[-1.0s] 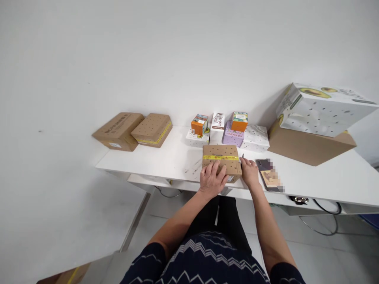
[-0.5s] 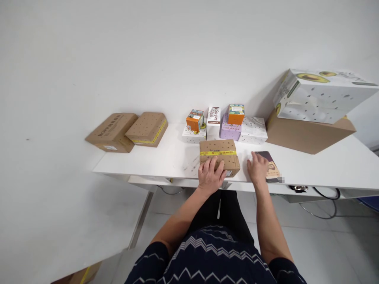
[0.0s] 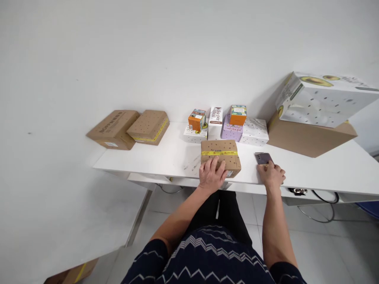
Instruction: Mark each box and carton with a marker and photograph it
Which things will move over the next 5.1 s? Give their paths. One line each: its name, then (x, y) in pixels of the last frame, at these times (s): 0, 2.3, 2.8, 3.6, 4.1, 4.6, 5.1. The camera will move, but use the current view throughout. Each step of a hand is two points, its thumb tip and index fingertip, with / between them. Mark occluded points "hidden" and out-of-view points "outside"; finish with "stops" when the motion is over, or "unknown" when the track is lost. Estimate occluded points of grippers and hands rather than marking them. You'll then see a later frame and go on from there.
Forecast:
brown carton with yellow tape: (220, 158) hidden hidden (221, 156) (197, 151) (161, 146) (172, 119)
smartphone: (268, 167) (221, 165) (221, 165) (277, 170) (269, 167) stops
right hand: (259, 165)/(268, 161) (231, 158)/(214, 158) (231, 157)/(212, 155) (287, 167)/(272, 159) (262, 166)/(269, 162) (261, 163)/(269, 160) (241, 168)/(240, 163)

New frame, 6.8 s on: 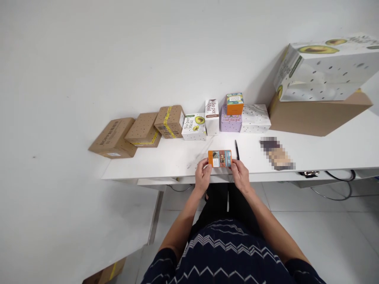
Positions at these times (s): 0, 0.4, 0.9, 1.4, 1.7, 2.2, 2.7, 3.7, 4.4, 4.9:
black marker pen: (237, 150) (237, 150) (237, 150) (237, 150) (237, 150) (249, 155) (267, 155) (240, 143) (239, 143) (257, 138)
small orange and white box: (220, 159) (222, 158) (223, 159) (224, 157) (224, 159) (226, 159) (228, 156) (224, 152) (223, 152) (226, 153)
left hand: (210, 165)/(209, 159) (213, 171)/(211, 164) (210, 164)/(212, 159) (216, 168)/(213, 161) (217, 169)/(211, 159) (221, 169)/(215, 151) (232, 175)/(226, 163) (227, 166)/(226, 156) stops
right hand: (232, 164)/(229, 160) (234, 166)/(231, 159) (238, 166)/(235, 159) (238, 161)/(236, 158) (238, 156)/(239, 150) (255, 157)/(248, 153) (269, 151)/(270, 153) (228, 146)/(227, 148) (227, 146)/(228, 149) (246, 140)/(244, 145)

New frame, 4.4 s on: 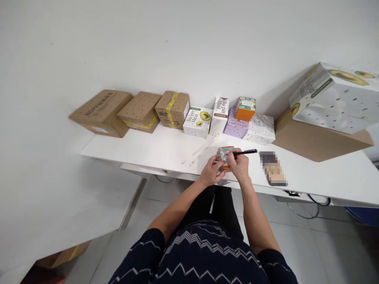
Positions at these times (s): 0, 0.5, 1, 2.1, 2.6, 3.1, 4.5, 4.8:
smartphone: (274, 169) (274, 169) (273, 169) (230, 181) (234, 173) (234, 173) (271, 174) (271, 174)
black marker pen: (244, 152) (261, 151) hidden hidden hidden hidden hidden (234, 161)
small orange and white box: (226, 157) (228, 159) (229, 160) hidden hidden hidden (229, 160) (209, 156)
right hand: (230, 152)/(230, 155) (249, 150)/(246, 154) (256, 162)/(264, 161) (241, 174)/(221, 172) (244, 166)/(231, 162) (243, 166)/(229, 161) (252, 166)/(251, 159) (222, 169)/(217, 160)

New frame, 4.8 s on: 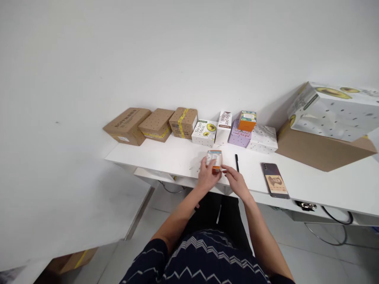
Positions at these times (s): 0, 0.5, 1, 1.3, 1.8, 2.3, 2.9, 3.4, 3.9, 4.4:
black marker pen: (237, 163) (237, 163) (237, 163) (237, 163) (237, 163) (237, 163) (240, 164) (246, 159) (248, 164) (249, 161)
small orange and white box: (214, 161) (168, 140) stops
white chocolate Super Meal box: (224, 127) (224, 127) (224, 127) (225, 123) (219, 166) (217, 167) (217, 167) (225, 176) (225, 174) (226, 171)
left hand: (219, 173)/(215, 160) (174, 147)/(169, 139) (219, 140)/(215, 129) (230, 134)/(228, 127) (205, 175)/(202, 164) (203, 177)/(202, 172) (204, 176)/(202, 174) (207, 192)/(200, 172) (210, 171)/(209, 158) (208, 164)/(210, 155)
right hand: (227, 173)/(222, 165) (253, 171)/(250, 167) (252, 173)/(251, 170) (253, 174)/(251, 170) (254, 175)/(252, 171) (251, 172)/(250, 169) (239, 168)/(239, 164) (243, 170)/(244, 170) (246, 168)/(247, 168) (246, 165)/(249, 165)

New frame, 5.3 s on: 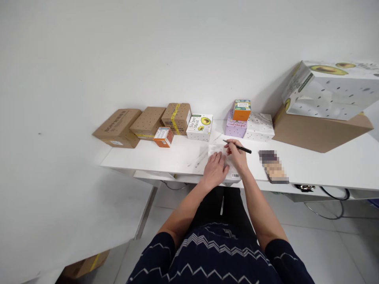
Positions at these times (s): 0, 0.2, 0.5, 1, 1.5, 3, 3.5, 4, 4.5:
smartphone: (273, 166) (273, 166) (273, 166) (273, 166) (273, 166) (227, 162) stops
black marker pen: (238, 147) (234, 145) (233, 146) (233, 146) (252, 147) (235, 153) stops
left hand: (228, 166)/(226, 156) (226, 166)/(227, 158) (225, 165)/(226, 161) (225, 165)/(225, 160) (225, 165)/(225, 160) (218, 165)/(221, 159) (218, 166)/(223, 161) (220, 165)/(223, 159) (220, 164)/(222, 159)
right hand: (231, 144)/(228, 143) (225, 148)/(224, 148) (225, 147)/(224, 149) (224, 148)/(224, 151) (246, 149)/(244, 152) (235, 155)/(220, 156) stops

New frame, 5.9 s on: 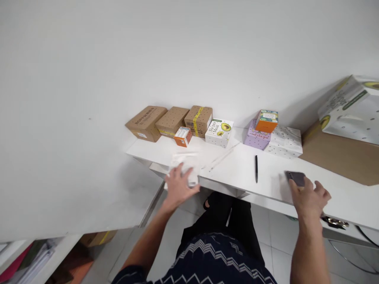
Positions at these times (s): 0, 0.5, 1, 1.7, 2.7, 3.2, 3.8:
white chocolate Super Meal box: (184, 170) (160, 144) stops
small white avocado Super Meal box: (219, 132) (219, 132) (221, 141) (231, 164) (229, 159) (235, 164) (238, 169)
left hand: (197, 185)/(192, 169) (169, 152)/(165, 143) (201, 153)/(199, 146) (217, 167)/(219, 163) (226, 178)/(223, 168) (235, 188)/(236, 177) (226, 188)/(228, 177)
right hand: (291, 180)/(302, 177) (220, 146)/(222, 137) (220, 162)/(223, 151) (233, 187)/(233, 178) (238, 179)/(237, 172) (246, 180)/(236, 174) (254, 181)/(252, 175)

